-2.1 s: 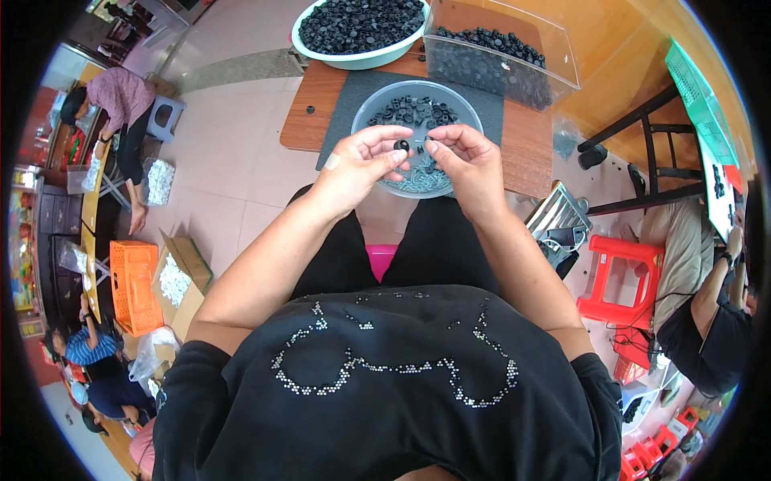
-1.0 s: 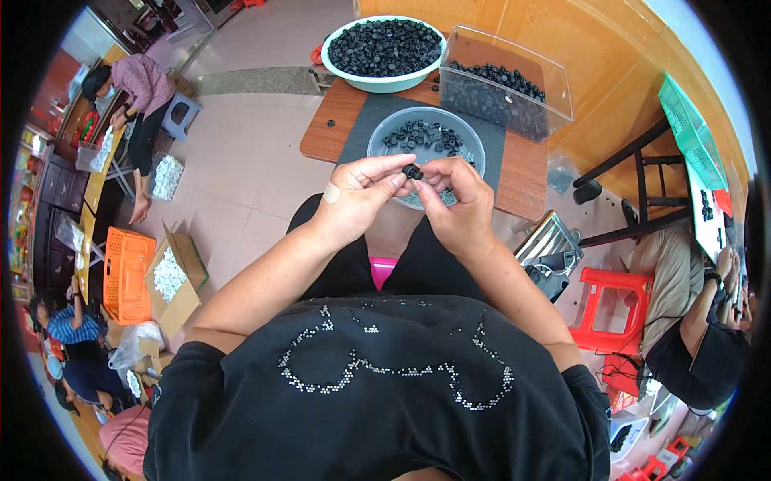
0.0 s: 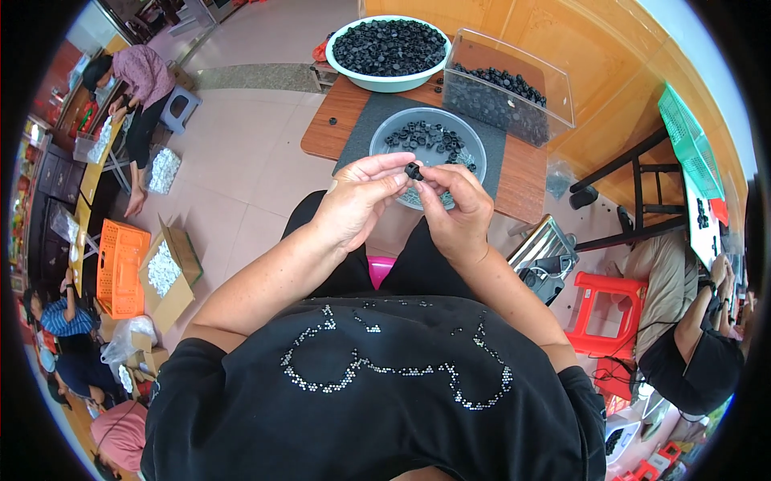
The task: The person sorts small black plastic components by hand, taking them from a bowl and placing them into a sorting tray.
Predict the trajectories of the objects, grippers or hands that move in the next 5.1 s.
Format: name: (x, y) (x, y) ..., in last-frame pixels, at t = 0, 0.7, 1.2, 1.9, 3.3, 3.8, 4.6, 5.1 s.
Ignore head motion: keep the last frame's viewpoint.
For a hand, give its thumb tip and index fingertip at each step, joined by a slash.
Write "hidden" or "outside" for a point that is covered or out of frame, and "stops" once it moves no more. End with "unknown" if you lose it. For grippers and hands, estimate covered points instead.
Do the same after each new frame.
small black plastic cap: hidden hidden hidden hidden hidden hidden (411, 172) (396, 188)
left hand: (404, 169)/(415, 153) (396, 162)/(407, 152) (401, 166)/(412, 156) (409, 176)/(419, 161) (402, 193)/(409, 174) (392, 200)/(402, 189) (388, 190)/(398, 183) (391, 197)/(399, 200)
right hand: (424, 182)/(430, 167) (427, 181)/(432, 166) (424, 184)/(429, 168) (424, 183)/(431, 176) (433, 171)/(436, 168) (442, 142)/(439, 137) (421, 171)/(420, 165) (402, 211)/(403, 204)

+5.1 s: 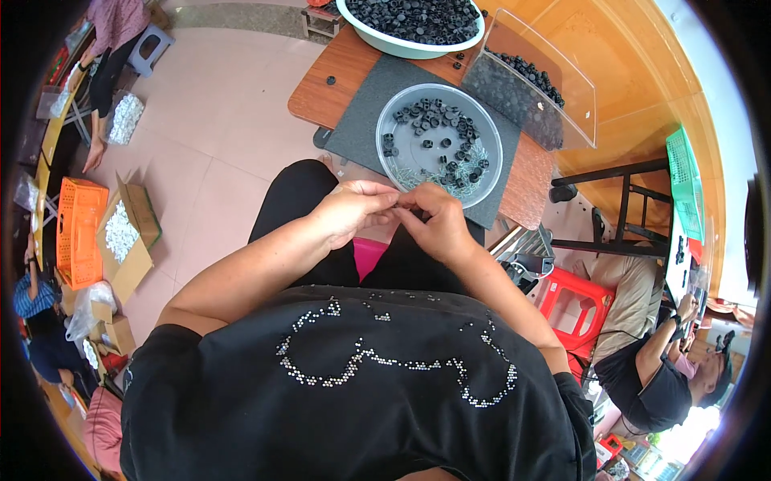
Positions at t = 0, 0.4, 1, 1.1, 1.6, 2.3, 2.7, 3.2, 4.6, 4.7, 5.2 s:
small black plastic cap: (398, 174) (381, 193) (383, 184) (385, 181) (402, 180) (415, 193) (413, 199) hidden (405, 193) (402, 187) (417, 196)
left hand: (395, 187)/(401, 191) (381, 179)/(380, 182) (379, 174)/(383, 175) (381, 173)/(386, 172) (395, 173)/(403, 169) (408, 181)/(416, 182) (407, 185)/(416, 187) (403, 188)/(416, 187) (401, 180)/(415, 179) (398, 175)/(413, 175) (412, 181)/(426, 187)
right hand: (406, 206)/(408, 198) (418, 166)/(415, 164) (427, 164)/(423, 160) (432, 164)/(428, 157) (435, 176)/(424, 169) (429, 187)/(428, 185) (428, 196)/(427, 193) (417, 198)/(413, 192) (417, 199)/(421, 187) (419, 200)/(424, 188) (430, 199)/(430, 186)

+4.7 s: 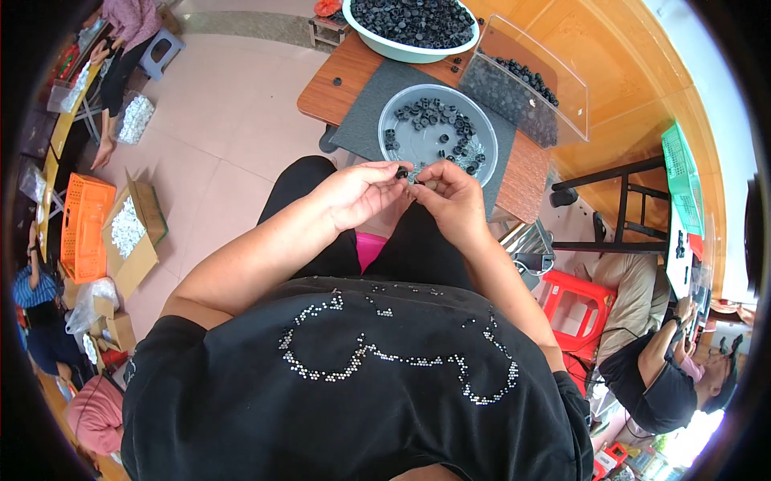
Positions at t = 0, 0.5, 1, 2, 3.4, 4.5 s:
small black plastic cap: (401, 173) (415, 180) (415, 175) (421, 178) (425, 174) (430, 178)
left hand: (398, 162)/(412, 163) (410, 165)/(424, 171) (408, 159)/(423, 165) (414, 164)/(424, 167) (433, 187)/(439, 164) (429, 191)/(439, 168)
right hand: (417, 186)/(421, 174) (427, 183)/(427, 171) (428, 185)/(432, 178) (432, 187)/(435, 177) (443, 177)/(442, 180) (440, 186)/(444, 177)

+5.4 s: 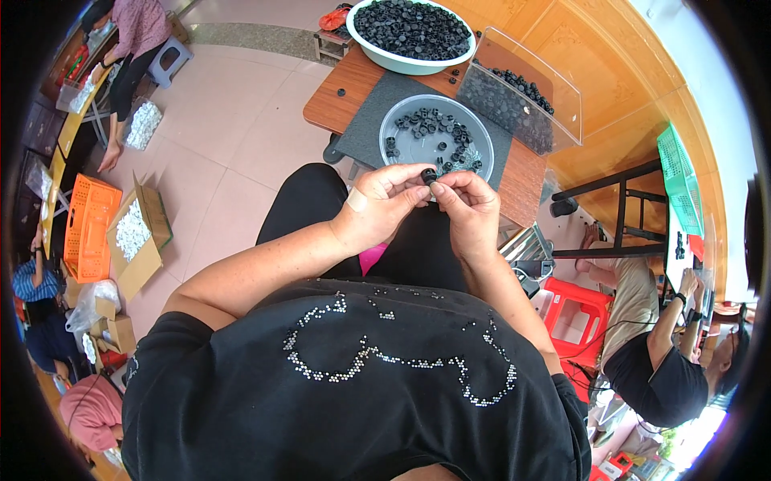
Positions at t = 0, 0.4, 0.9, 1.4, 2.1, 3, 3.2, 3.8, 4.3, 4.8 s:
left hand: (430, 188)/(439, 167) (430, 191)/(439, 171) (431, 198)/(439, 183) (427, 199)/(435, 187) (418, 189)/(431, 187) (414, 198)/(424, 160) (407, 201)/(415, 173) (403, 201)/(416, 198) (401, 200)/(414, 197) (397, 197)/(411, 194)
right hand: (441, 184)/(444, 182) (439, 189)/(442, 187) (442, 193)/(448, 191) (437, 194)/(442, 192) (428, 194)/(426, 181) (428, 192)/(431, 177) (486, 131)/(490, 122) (438, 147)/(431, 140) (464, 135)/(463, 133) (453, 145)/(453, 138)

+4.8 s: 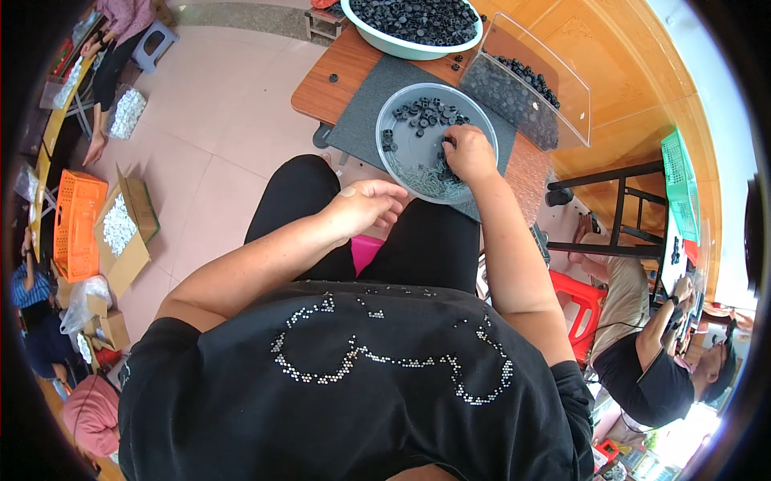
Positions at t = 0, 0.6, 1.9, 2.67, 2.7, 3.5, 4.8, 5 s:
small black plastic cap: hidden (389, 181) (385, 180) (404, 184) (405, 185) (422, 195) stops
left hand: (393, 197)/(408, 193) (387, 172)/(397, 169) (386, 166)/(394, 169) (400, 177)/(406, 174) (401, 177)/(408, 175) (416, 184)/(426, 186) stops
right hand: (453, 139)/(453, 131) (439, 140)/(438, 139) (441, 131)/(440, 126) (438, 178)/(437, 163) (439, 179)/(437, 165) (438, 185)/(437, 183) (433, 193)/(436, 198) (432, 193)/(431, 196)

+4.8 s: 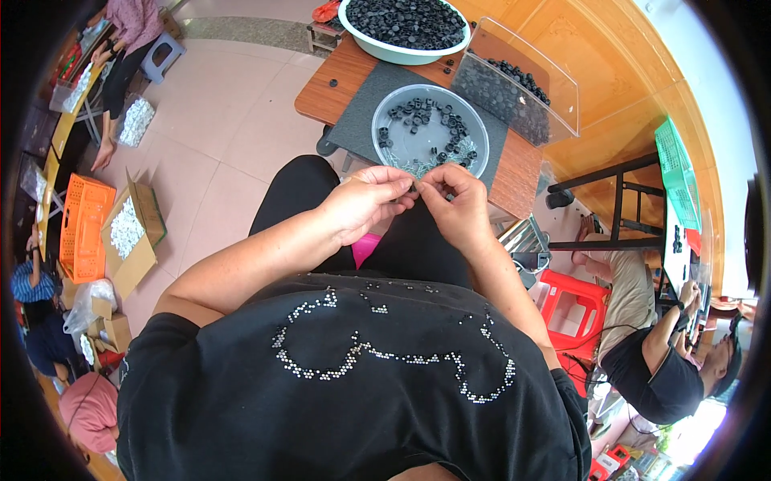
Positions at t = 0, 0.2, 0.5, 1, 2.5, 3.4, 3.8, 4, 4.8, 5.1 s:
small black plastic cap: (412, 186) (412, 184) hidden hidden (409, 173) (415, 176) (416, 174) (418, 174) (422, 170) (424, 168)
left hand: (409, 175)/(417, 176) (407, 173)/(417, 176) (409, 174)/(419, 176) (409, 174)/(418, 177) (408, 170)/(419, 162) (406, 166)/(421, 165) (407, 164)/(421, 163) (408, 163)/(421, 162) (413, 167)/(427, 157) (417, 169)/(430, 154)
right hand: (427, 179)/(429, 184) (425, 179)/(425, 182) (422, 179)/(423, 180) (422, 180)/(425, 181) (425, 186)/(427, 173) (427, 183)/(432, 172) (426, 183)/(431, 170) (428, 181)/(433, 170) stops

